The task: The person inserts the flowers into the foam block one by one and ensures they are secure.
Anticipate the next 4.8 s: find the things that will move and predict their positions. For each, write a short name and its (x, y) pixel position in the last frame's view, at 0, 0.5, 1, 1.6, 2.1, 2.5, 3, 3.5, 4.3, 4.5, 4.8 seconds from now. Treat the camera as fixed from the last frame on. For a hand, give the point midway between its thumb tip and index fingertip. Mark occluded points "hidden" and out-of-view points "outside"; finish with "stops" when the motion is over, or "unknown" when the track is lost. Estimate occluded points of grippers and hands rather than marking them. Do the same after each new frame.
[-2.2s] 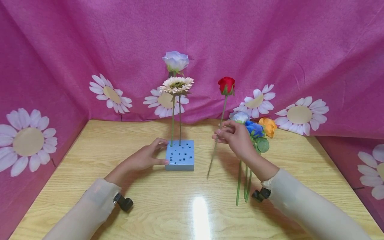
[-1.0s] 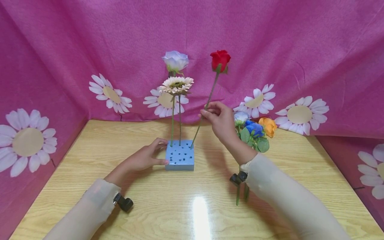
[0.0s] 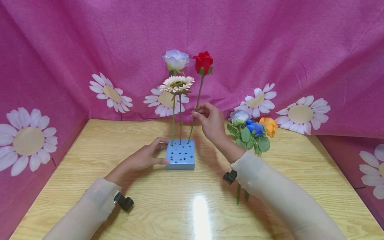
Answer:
red rose: (200, 89) (196, 91) (194, 93) stops
right hand: (196, 112) (193, 114) (190, 121) (190, 123) (190, 124) (191, 124) (197, 125) (208, 127) (226, 134) (230, 136) (235, 141)

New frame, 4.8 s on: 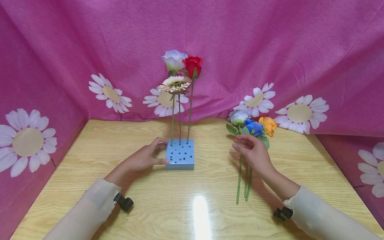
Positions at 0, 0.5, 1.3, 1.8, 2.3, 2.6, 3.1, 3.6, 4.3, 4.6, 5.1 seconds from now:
pale blue-white rose with leaves: (240, 131) (240, 131) (240, 131) (241, 144) (241, 144) (240, 144) (241, 145) (242, 145) (241, 143) (239, 143) (234, 143)
right hand: (234, 140) (240, 148) (242, 157) (239, 157) (236, 159) (237, 158) (238, 156) (239, 160) (235, 164) stops

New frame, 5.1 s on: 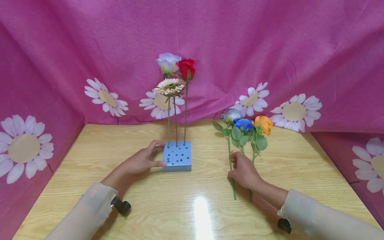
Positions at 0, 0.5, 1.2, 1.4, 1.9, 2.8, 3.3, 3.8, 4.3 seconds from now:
pale blue-white rose with leaves: (229, 143) (230, 143) (230, 143) (230, 143) (231, 142) (226, 142) (220, 141) (217, 129) (219, 116)
right hand: (232, 165) (228, 165) (231, 161) (231, 160) (229, 156) (224, 157) (218, 157) (215, 157) (213, 149)

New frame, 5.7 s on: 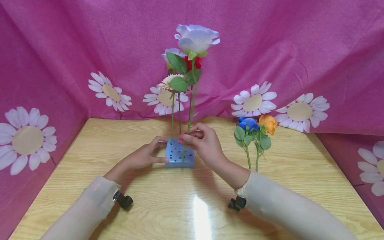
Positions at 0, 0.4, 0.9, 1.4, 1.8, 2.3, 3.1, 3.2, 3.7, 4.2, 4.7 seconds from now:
pale blue-white rose with leaves: (196, 83) (185, 84) (179, 85) (175, 85) (173, 88) (172, 93) (169, 96) (169, 96) (168, 98) (166, 99) (166, 100)
right hand: (187, 135) (180, 134) (177, 131) (174, 130) (174, 132) (174, 135) (172, 139) (172, 139) (172, 140) (171, 140) (175, 139)

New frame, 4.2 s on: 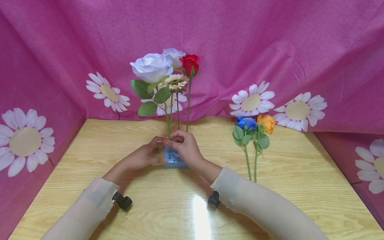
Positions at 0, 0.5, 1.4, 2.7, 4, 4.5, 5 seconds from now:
right hand: (170, 141) (174, 139) (198, 139) (238, 143) (245, 151) stops

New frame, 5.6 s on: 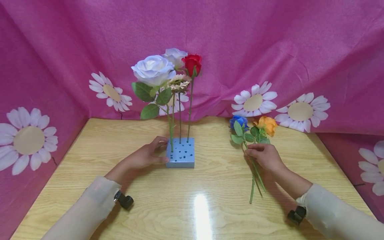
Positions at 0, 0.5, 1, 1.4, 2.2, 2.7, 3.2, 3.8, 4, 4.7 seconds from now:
blue rose with leaves: (245, 143) (243, 143) (239, 143) (237, 142) (227, 139) (224, 127) (222, 118) (209, 108) (205, 107) (191, 106)
right hand: (246, 149) (246, 147) (244, 149) (241, 150) (232, 154) (224, 150) (216, 143) (204, 135) (200, 133) (188, 130)

